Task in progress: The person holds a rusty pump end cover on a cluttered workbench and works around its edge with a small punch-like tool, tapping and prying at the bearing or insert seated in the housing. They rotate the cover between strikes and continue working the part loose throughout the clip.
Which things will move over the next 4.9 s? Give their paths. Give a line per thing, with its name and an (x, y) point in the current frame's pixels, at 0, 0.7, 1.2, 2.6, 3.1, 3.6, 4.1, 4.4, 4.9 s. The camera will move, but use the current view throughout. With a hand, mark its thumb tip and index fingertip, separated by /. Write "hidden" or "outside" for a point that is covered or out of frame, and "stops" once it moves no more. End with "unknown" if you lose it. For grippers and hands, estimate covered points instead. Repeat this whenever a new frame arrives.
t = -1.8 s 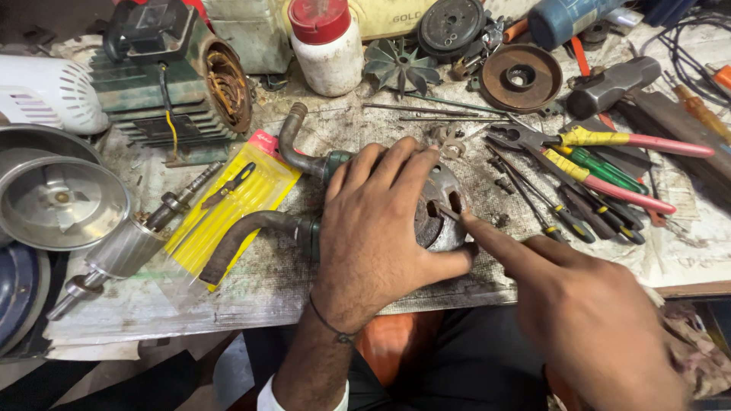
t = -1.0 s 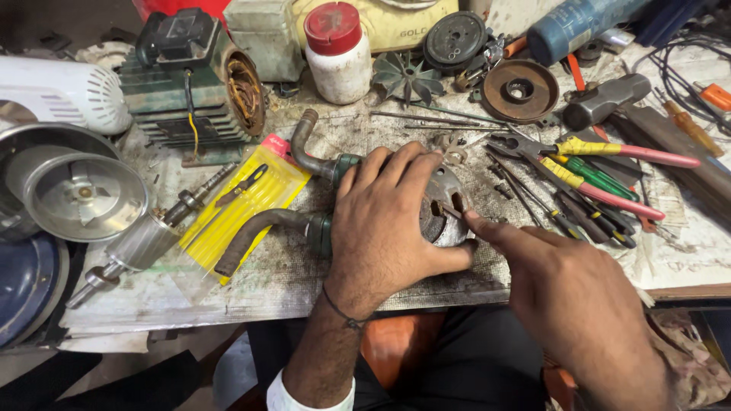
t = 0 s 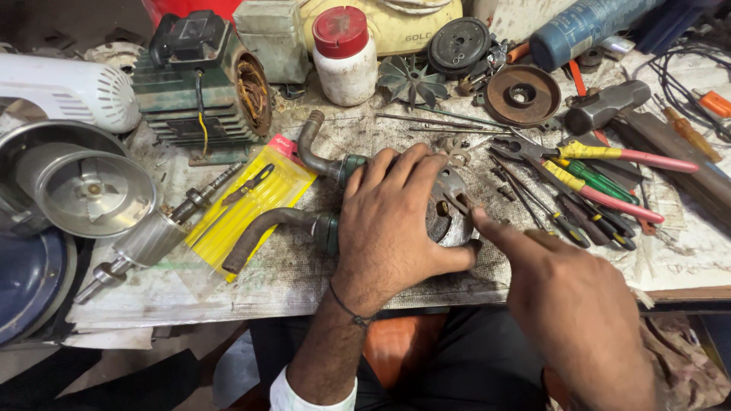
small flat metal file: (466, 210) (467, 213) (469, 204) (462, 222) (464, 229) (452, 220) (473, 225) (473, 224) (478, 228)
left hand: (462, 253)/(440, 160) (464, 252)/(439, 156) (465, 252)/(438, 156) (464, 251)/(440, 155) (461, 252)/(439, 157) (462, 252)/(442, 154) (466, 251)/(439, 157) (468, 249)/(440, 154) (452, 221)/(451, 198)
right hand: (530, 269)/(490, 223) (525, 268)/(483, 226) (532, 267)/(489, 222) (519, 270)/(476, 229) (512, 265)/(463, 222) (506, 269)/(465, 225) (534, 278)/(496, 231) (521, 276)/(487, 230) (514, 265)/(492, 239)

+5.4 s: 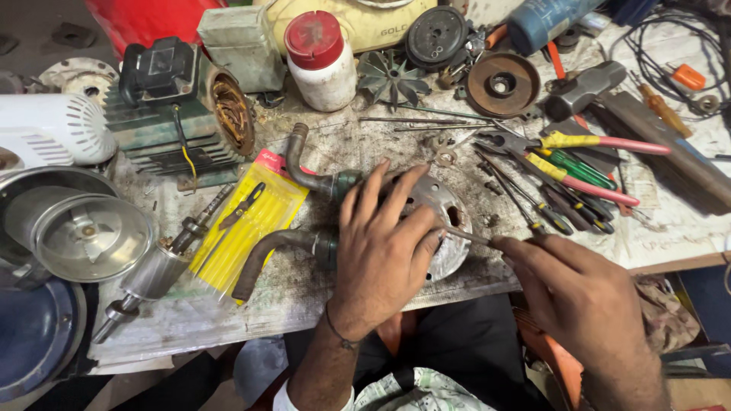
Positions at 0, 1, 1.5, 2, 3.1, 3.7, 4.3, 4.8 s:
small flat metal file: (472, 237) (460, 236) (464, 231) (464, 221) (471, 245) (469, 233) (469, 235) (475, 238)
left hand: (438, 237)/(430, 226) (435, 229)/(441, 176) (439, 224)/(447, 175) (439, 213)/(442, 175) (442, 238)/(441, 176) (442, 226)/(442, 176) (442, 230)/(443, 176) (439, 232)/(441, 175)
right hand: (514, 266)/(498, 238) (481, 253)/(487, 247) (486, 247)/(493, 243) (481, 235)/(488, 229) (492, 257)/(498, 253) (489, 246)/(500, 245) (497, 253)/(489, 238) (510, 270)/(497, 231)

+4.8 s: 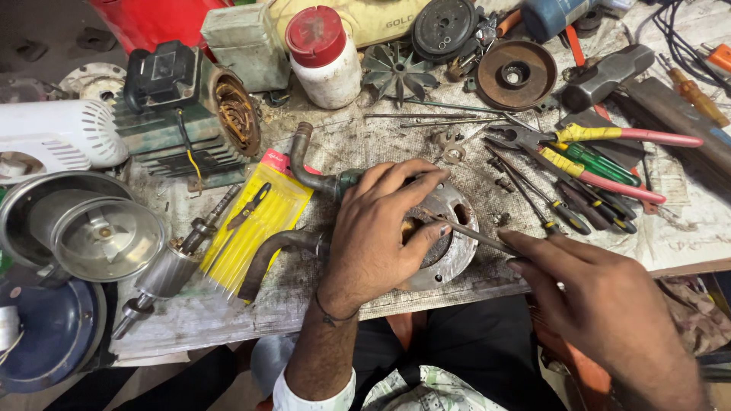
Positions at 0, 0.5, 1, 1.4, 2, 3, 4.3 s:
small flat metal file: (482, 239) (481, 239) (476, 232) (475, 224) (560, 174) hidden hidden
left hand: (442, 234)/(444, 175) (447, 226)/(444, 173) (449, 220)/(448, 178) (450, 206)/(449, 180) (472, 212)/(445, 174) stops
right hand: (519, 273)/(505, 232) (525, 269)/(505, 241) (521, 271)/(484, 234) (519, 274)/(482, 226) (588, 229)/(574, 189) (575, 201)/(582, 181) (545, 214)/(550, 191)

